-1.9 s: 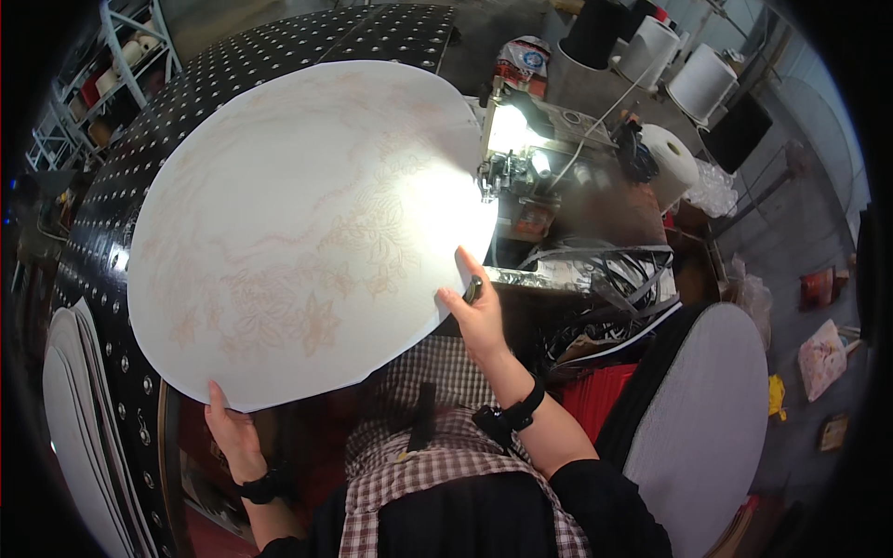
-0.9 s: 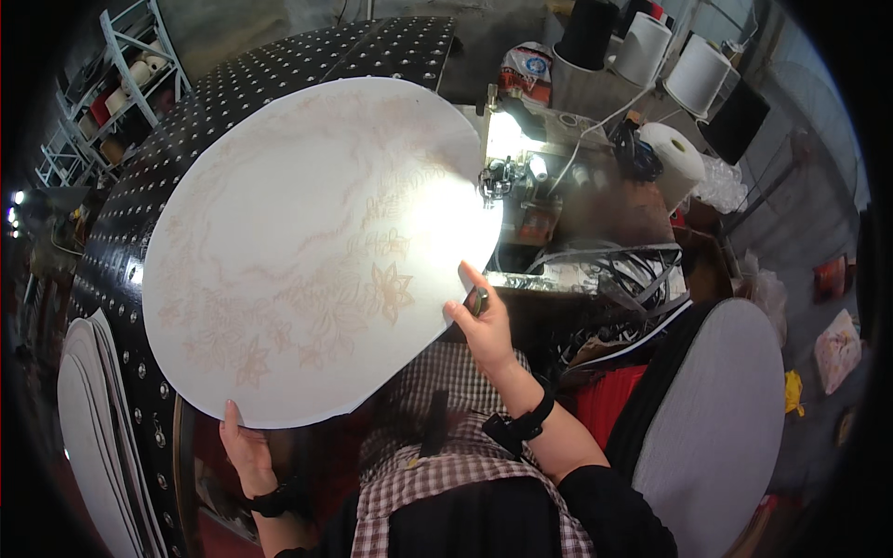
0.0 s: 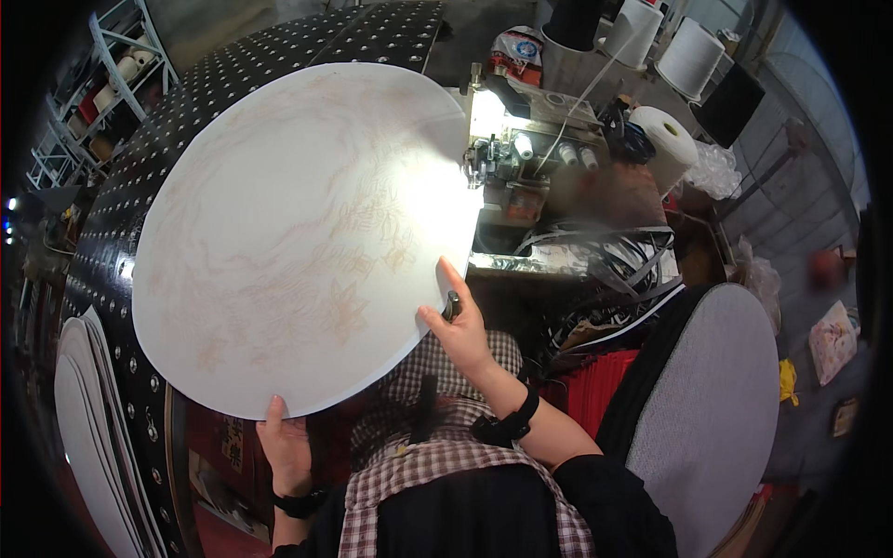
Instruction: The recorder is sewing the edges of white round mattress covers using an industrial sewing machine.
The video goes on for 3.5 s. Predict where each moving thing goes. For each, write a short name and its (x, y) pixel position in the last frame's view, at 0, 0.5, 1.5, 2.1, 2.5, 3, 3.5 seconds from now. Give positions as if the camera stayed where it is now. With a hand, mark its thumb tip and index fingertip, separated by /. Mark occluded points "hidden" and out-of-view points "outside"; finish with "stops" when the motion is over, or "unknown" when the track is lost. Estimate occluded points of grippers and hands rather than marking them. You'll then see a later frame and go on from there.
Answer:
small dark thread snips: (451, 306) (463, 287) (440, 301) (440, 306) (442, 306) (459, 283) (461, 276)
left hand: (267, 400)/(264, 380) (252, 385)/(256, 374) (272, 388)/(270, 377) (285, 392)/(285, 385) (269, 390)/(272, 378) (266, 381)/(267, 374) (264, 388)/(261, 371)
right hand: (427, 306)/(445, 260) (433, 293)/(452, 250) (421, 300)/(441, 253) (422, 305)/(440, 256) (421, 305)/(439, 258) (432, 287)/(448, 248) (435, 283)/(453, 243)

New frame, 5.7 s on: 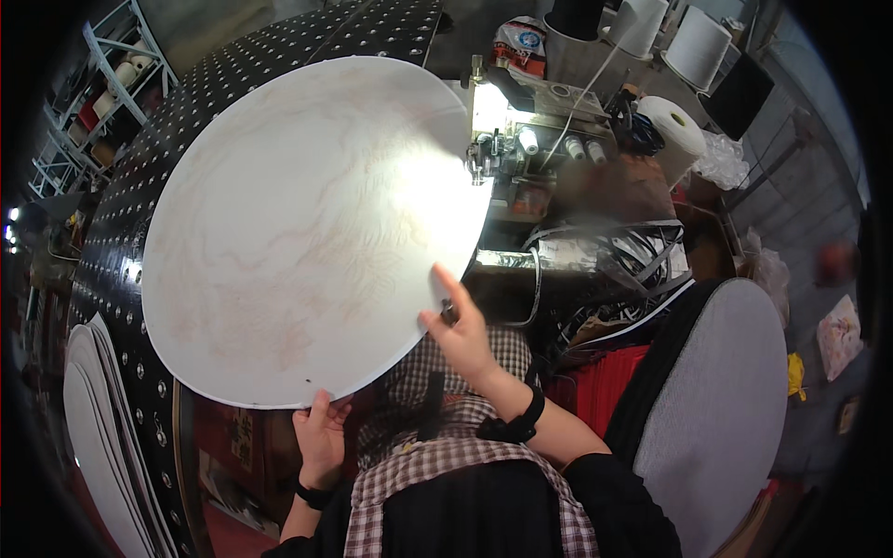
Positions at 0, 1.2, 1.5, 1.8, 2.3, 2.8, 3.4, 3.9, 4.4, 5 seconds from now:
white round floral mattress cover: (313, 226) (317, 219) (312, 215) (314, 219) (310, 220) (310, 215) (313, 208) (312, 205) (307, 209) (298, 196)
small dark thread snips: (449, 312) (430, 308) (461, 270) (436, 299) (440, 299) (478, 233) (483, 214) (481, 215) (480, 219) (457, 194)
left hand: (305, 391)/(306, 379) (276, 371)/(280, 357) (277, 376)/(277, 371) (279, 374)/(278, 363) (234, 378)/(240, 363) (280, 377)/(282, 365) (283, 368)/(283, 356) (283, 366)/(283, 352) (286, 363)/(284, 347) (253, 328)/(247, 310)
right hand: (430, 309)/(445, 263) (410, 313)/(404, 284) (437, 274)/(437, 247) (409, 306)/(412, 268) (417, 302)/(413, 276) (456, 238)/(450, 219) (461, 218)/(457, 202) (459, 218)/(460, 197) (461, 218)/(464, 193) (431, 189)/(436, 164)

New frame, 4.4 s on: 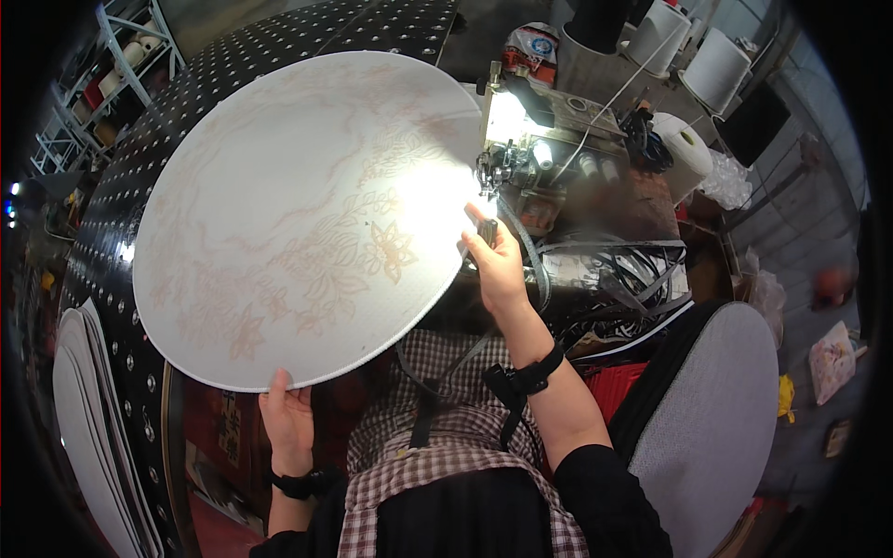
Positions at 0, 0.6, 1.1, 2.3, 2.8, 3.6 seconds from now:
white round floral mattress cover: (307, 215) (298, 200) (281, 173) (310, 155) (298, 160) (258, 241)
small dark thread snips: (484, 234) (462, 206) (449, 223) (430, 196) (427, 187) (496, 228)
left hand: (279, 371)/(277, 355) (246, 333)/(240, 314) (311, 251)/(298, 208) (419, 178)/(433, 163) (401, 179)/(419, 157) (183, 285)/(171, 269)
right hand: (465, 232)/(469, 206) (436, 200)/(442, 174) (449, 202)/(440, 196) (443, 174)/(429, 187) (446, 172)/(427, 166) (494, 192)/(465, 194)

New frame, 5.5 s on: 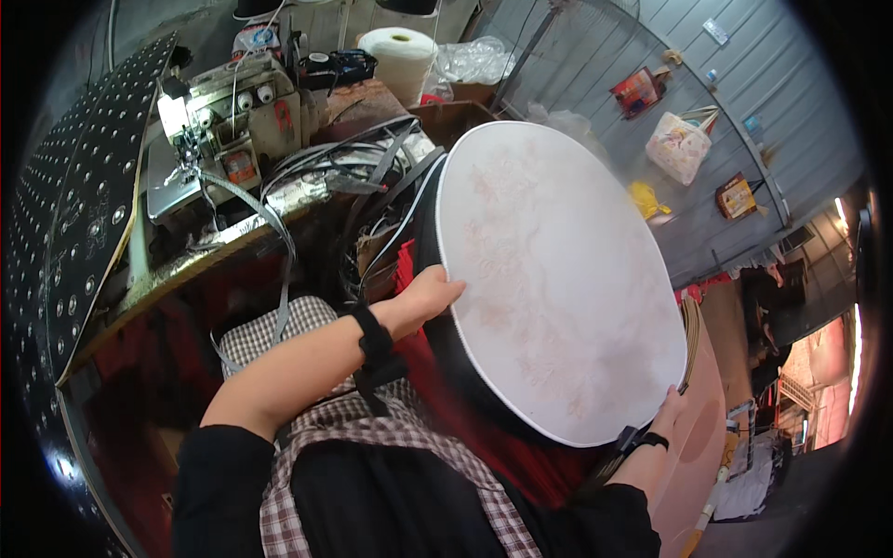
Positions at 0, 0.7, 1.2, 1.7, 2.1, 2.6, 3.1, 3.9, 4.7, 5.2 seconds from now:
white round floral mattress cover: (558, 279) (453, 222) stops
white round floral mattress cover: hidden hidden hidden hidden hidden (87, 345) (102, 319) (104, 305) stops
small dark thread snips: hidden (335, 321) (139, 398) (221, 342) (150, 322) (171, 257) (216, 195) (213, 269) (206, 297) (209, 275)
left hand: (465, 285)/(471, 285) (59, 399)/(61, 389) unknown
right hand: (676, 383)/(687, 377) (304, 323)/(332, 347) (123, 401)/(154, 417) (190, 322)/(209, 342) (123, 327)/(121, 313) (151, 276)/(143, 253) (191, 214)/(191, 190) (191, 284)/(188, 257) (188, 310)/(185, 262) (191, 292)/(190, 249)

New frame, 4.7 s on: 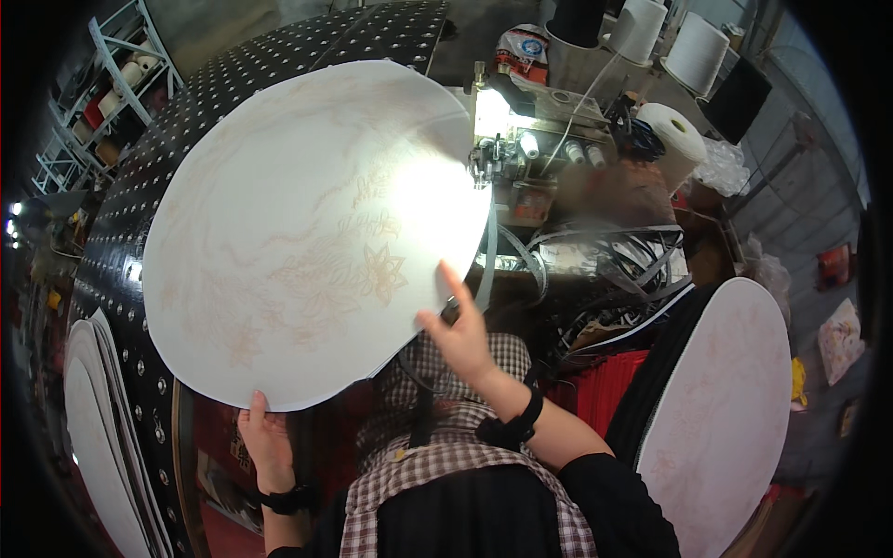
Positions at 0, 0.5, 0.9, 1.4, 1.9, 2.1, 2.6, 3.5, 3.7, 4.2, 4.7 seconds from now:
small dark thread snips: (449, 312) (462, 293) (479, 269) (480, 276) (488, 370) (410, 369) (473, 285) (466, 298) (474, 286) (477, 277) (458, 301)
left hand: (254, 394)/(255, 382) (254, 390)/(254, 378) (244, 388)/(247, 377) (244, 385)/(249, 371) (245, 387)/(242, 371) (280, 390)/(276, 373) (251, 393)/(252, 378) (258, 392)/(262, 379) (257, 392)/(260, 383) (258, 389)/(258, 378) (267, 390)/(268, 383)
right hand: (424, 312)/(442, 266) (435, 297)/(452, 255) (454, 274)/(467, 239) (462, 272)/(480, 236) (458, 385)/(446, 351) (393, 370)/(386, 319) (442, 291)/(445, 259) (438, 301)/(450, 257) (444, 293)/(459, 250) (446, 284)/(463, 241) (432, 305)/(446, 257)

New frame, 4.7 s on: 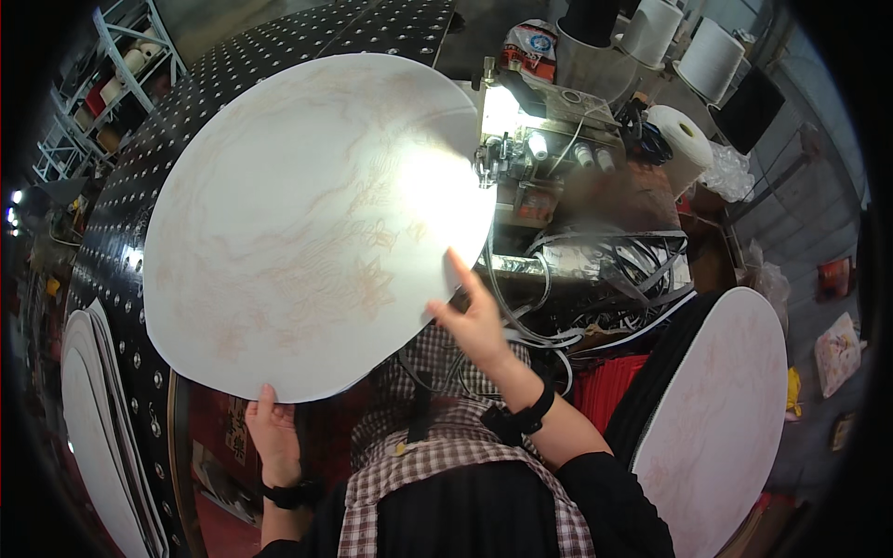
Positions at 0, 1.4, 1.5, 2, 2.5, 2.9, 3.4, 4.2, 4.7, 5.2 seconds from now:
white round floral mattress cover: (314, 220) (312, 225) (310, 223) (312, 225) (314, 225) (314, 222) (313, 218) (311, 210) (308, 211) (295, 188)
small dark thread snips: (459, 301) (437, 319) (447, 307) (511, 266) (397, 387) (436, 310) (472, 261) (483, 227) (487, 231) (451, 200)
left hand: (264, 387)/(266, 379) (300, 389)/(300, 378) (306, 391)/(308, 377) (231, 386)/(236, 377) (310, 382)/(310, 373) (238, 377)/(244, 362) (281, 373)/(276, 358) (300, 361)/(295, 348) (283, 355)/(277, 335) (247, 313)/(238, 296)
right hand: (432, 305)/(448, 256) (420, 316)/(435, 266) (419, 312)/(434, 261) (479, 265)/(486, 233) (380, 389)/(365, 360) (413, 310)/(404, 288) (448, 258)/(449, 232) (459, 227)/(461, 202) (460, 228)/(461, 202) (425, 198)/(429, 171)

